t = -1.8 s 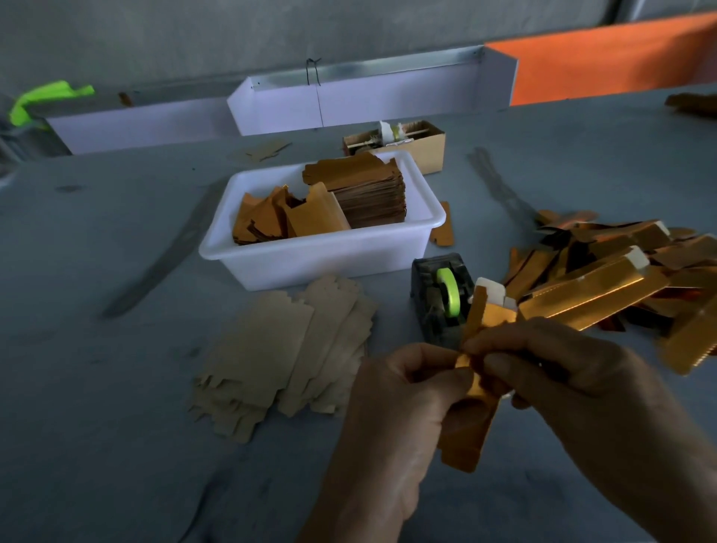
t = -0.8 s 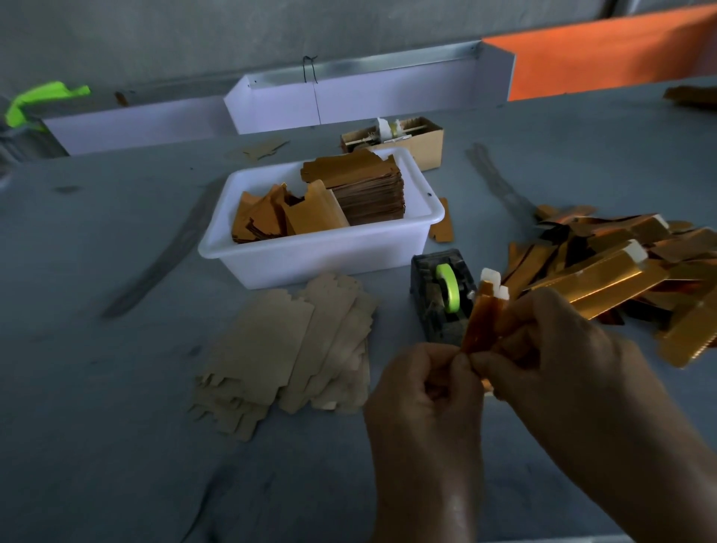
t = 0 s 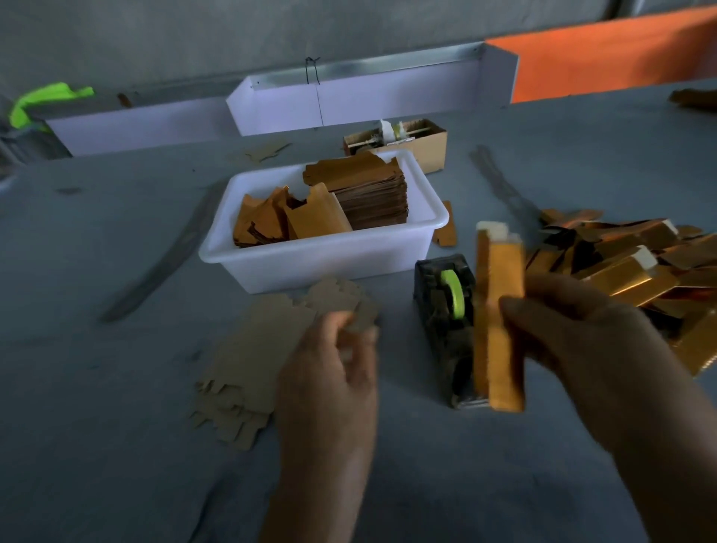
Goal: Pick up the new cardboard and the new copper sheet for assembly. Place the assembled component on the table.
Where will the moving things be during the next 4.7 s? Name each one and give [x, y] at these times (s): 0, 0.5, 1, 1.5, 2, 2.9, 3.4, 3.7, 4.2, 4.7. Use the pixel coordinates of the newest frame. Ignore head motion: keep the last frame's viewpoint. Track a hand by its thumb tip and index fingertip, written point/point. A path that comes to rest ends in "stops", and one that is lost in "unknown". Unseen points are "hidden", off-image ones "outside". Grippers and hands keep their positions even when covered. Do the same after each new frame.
copper foil carton blank: [500, 319] [608, 316] [608, 316] [608, 316] hidden hidden hidden hidden hidden hidden
copper foil carton blank: [258, 349] [273, 339] [430, 310] [430, 358] [415, 360] [459, 403] [464, 353] [484, 326] [482, 378] [441, 365]
left hand: [376, 322]/[356, 301] [296, 371]/[288, 376] [454, 377]/[442, 343] [451, 360]/[433, 331] [429, 358]/[418, 334] [451, 375]/[471, 368] [436, 383]/[447, 342] [451, 403]/[445, 366] [454, 371]/[467, 385] [422, 354]/[433, 367]
right hand: [504, 302]/[494, 289] [552, 301]/[552, 269] [428, 325]/[408, 339] [451, 362]/[423, 343] [440, 366]/[447, 351] [462, 364]/[448, 353] [449, 339]/[446, 340] [442, 333]/[445, 338] [495, 297]/[467, 333] [485, 338]/[486, 347]

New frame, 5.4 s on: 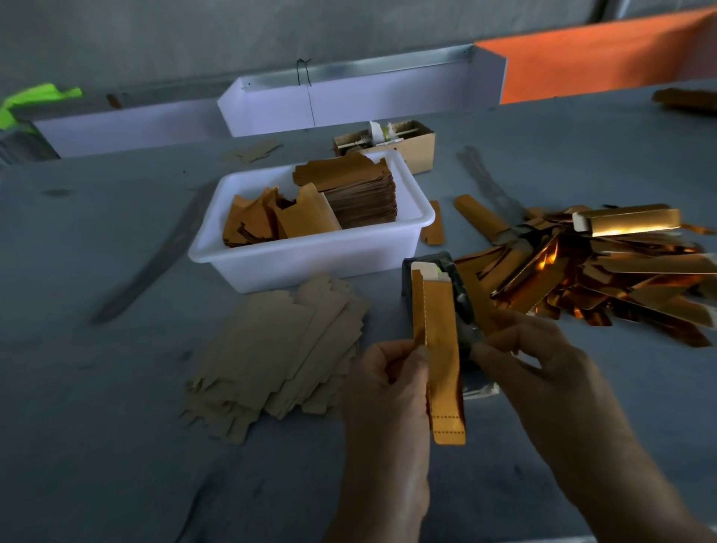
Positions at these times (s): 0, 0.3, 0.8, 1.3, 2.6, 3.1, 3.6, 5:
copper foil carton blank: [440, 353] [449, 348] [478, 344] [463, 347] [470, 385] [455, 319] [507, 290] [531, 283]
copper foil carton blank: hidden hidden [255, 348] [255, 348] [255, 348] [255, 348] [255, 348] [412, 345]
left hand: [422, 343]/[437, 349] [434, 335]/[442, 340] [462, 320]/[462, 325] [456, 329]/[458, 335] [454, 352]/[469, 372] [443, 343]/[448, 354] [325, 328]/[296, 305] [392, 322]/[358, 290]
right hand: [472, 347]/[474, 363] [466, 366]/[469, 380] [457, 359]/[463, 362] [521, 342]/[513, 339] [450, 357]/[478, 337] [456, 367]/[464, 340] [514, 275]/[503, 273] [439, 345]/[411, 330]

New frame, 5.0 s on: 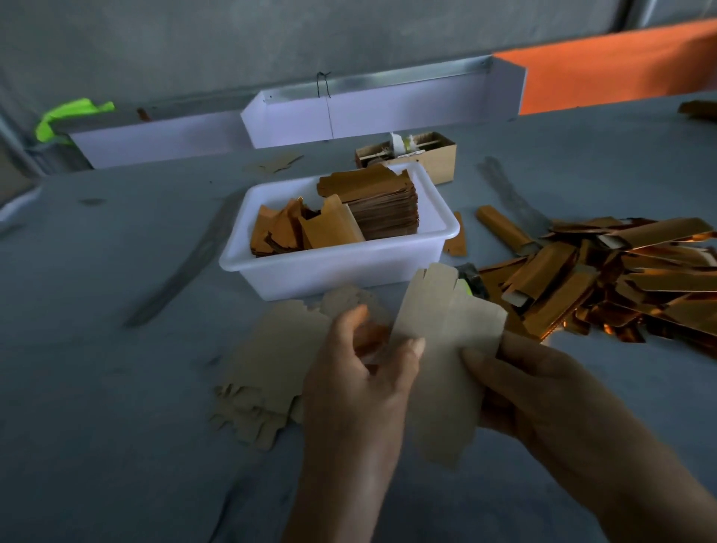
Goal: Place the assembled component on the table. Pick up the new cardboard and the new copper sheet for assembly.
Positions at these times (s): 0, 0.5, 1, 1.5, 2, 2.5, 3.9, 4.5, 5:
copper foil carton blank: [444, 358] [436, 377] [432, 366] [468, 396] [488, 340] [502, 380] [466, 390] [484, 365] [502, 369]
left hand: [422, 334]/[387, 301] [447, 366]/[438, 347] [446, 349]/[457, 376] [466, 371]/[468, 362] [440, 393]/[447, 373] [478, 380]/[493, 375] [448, 374]/[462, 390] [467, 351]/[473, 365] [486, 355]/[494, 366]
right hand: [470, 359]/[440, 342] [453, 368]/[448, 364] [453, 356]/[432, 360] [466, 351]/[456, 342] [468, 342]/[463, 348] [484, 327]/[479, 349] [499, 344]/[491, 357] [480, 379]/[488, 392] [492, 375]/[500, 382]

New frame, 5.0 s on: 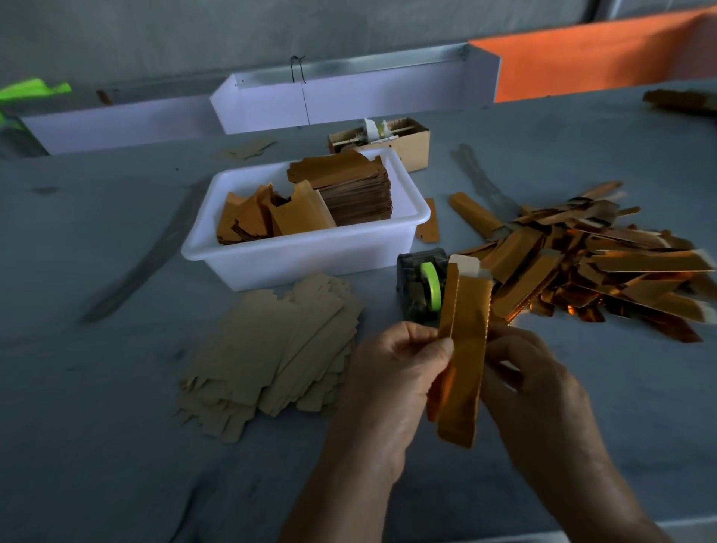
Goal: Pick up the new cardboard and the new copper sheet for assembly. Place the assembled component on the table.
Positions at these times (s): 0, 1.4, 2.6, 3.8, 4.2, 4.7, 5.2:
copper foil carton blank: [463, 349] [457, 349] [503, 281] hidden hidden hidden hidden
copper foil carton blank: [244, 345] [244, 345] [244, 345] [292, 300] [420, 323] [399, 358] [379, 348]
left hand: [452, 338]/[458, 347] [439, 354]/[462, 376] [286, 342]/[255, 330] [297, 371]/[285, 337] [400, 320]/[391, 280] [417, 356]/[402, 329] [412, 351]/[413, 340]
right hand: [458, 358]/[466, 363] [441, 361]/[465, 338] [510, 258]/[509, 255] [413, 304]/[396, 308] [444, 319]/[420, 319] [423, 346]/[414, 361] [416, 348]/[407, 358]

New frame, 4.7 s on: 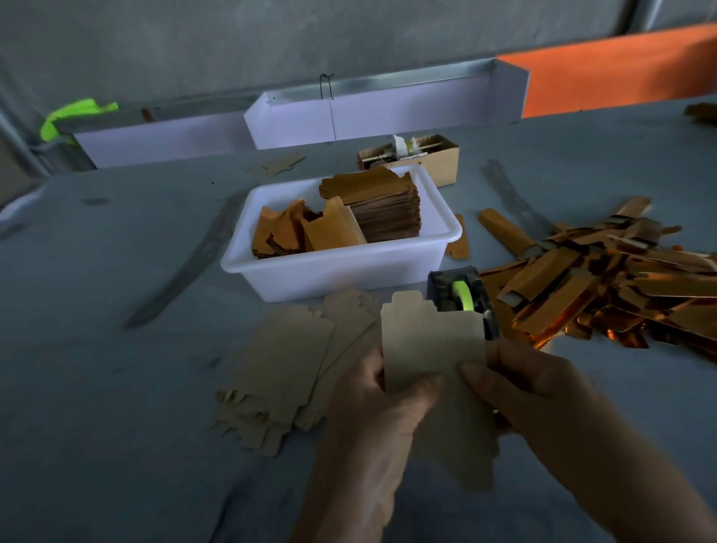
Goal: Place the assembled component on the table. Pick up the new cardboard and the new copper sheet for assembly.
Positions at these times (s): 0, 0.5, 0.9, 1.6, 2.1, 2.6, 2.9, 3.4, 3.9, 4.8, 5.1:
copper foil carton blank: [439, 381] [422, 371] [445, 389] [479, 361] [498, 366] [447, 377] [446, 373] [451, 382] [448, 373] [483, 366] [487, 368]
left hand: [453, 378]/[437, 349] [449, 373]/[449, 361] [440, 367]/[469, 376] [458, 413]/[453, 372] [474, 382]/[474, 365] [434, 368]/[443, 377] [425, 366]/[442, 377] [429, 369]/[442, 379] [426, 365]/[441, 379] [472, 347]/[474, 357] [477, 352]/[479, 362]
right hand: [459, 367]/[450, 382] [457, 372]/[444, 379] [476, 373]/[468, 352] [462, 357]/[462, 355] [485, 333]/[477, 352] [515, 332]/[507, 347] [495, 345]/[493, 358] [480, 347]/[480, 355] [491, 354]/[494, 373] [509, 361]/[511, 375] [496, 371]/[484, 361]

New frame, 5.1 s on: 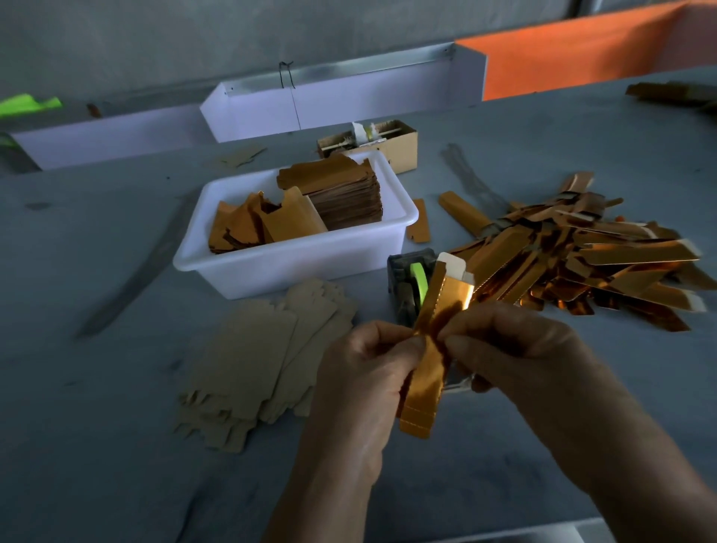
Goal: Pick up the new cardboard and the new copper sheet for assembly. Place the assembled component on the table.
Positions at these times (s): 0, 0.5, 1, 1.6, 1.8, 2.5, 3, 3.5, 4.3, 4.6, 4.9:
copper foil carton blank: [435, 345] [432, 344] [438, 343] [424, 334] [435, 338] [499, 278] stops
copper foil carton blank: [243, 356] [243, 356] [243, 356] [243, 356] [243, 356] [243, 356] [253, 324] [362, 296] [378, 338] [368, 333] [385, 340]
left hand: [428, 331]/[431, 340] [428, 337]/[441, 344] [432, 338]/[448, 355] [410, 325]/[425, 343] [418, 337]/[436, 351] [279, 363]/[249, 362] [278, 351]/[262, 376] [407, 348]/[405, 326] [394, 339]/[376, 319] [401, 333]/[390, 325] [395, 336]/[417, 330]
right hand: [444, 347]/[431, 338] [430, 344]/[446, 314] [425, 345]/[447, 321] [416, 340]/[453, 320] [416, 336]/[430, 332] [506, 256]/[495, 255] [375, 338]/[359, 331] [389, 316]/[366, 324] [407, 336]/[405, 343] [394, 336]/[398, 345] [397, 337]/[395, 348]

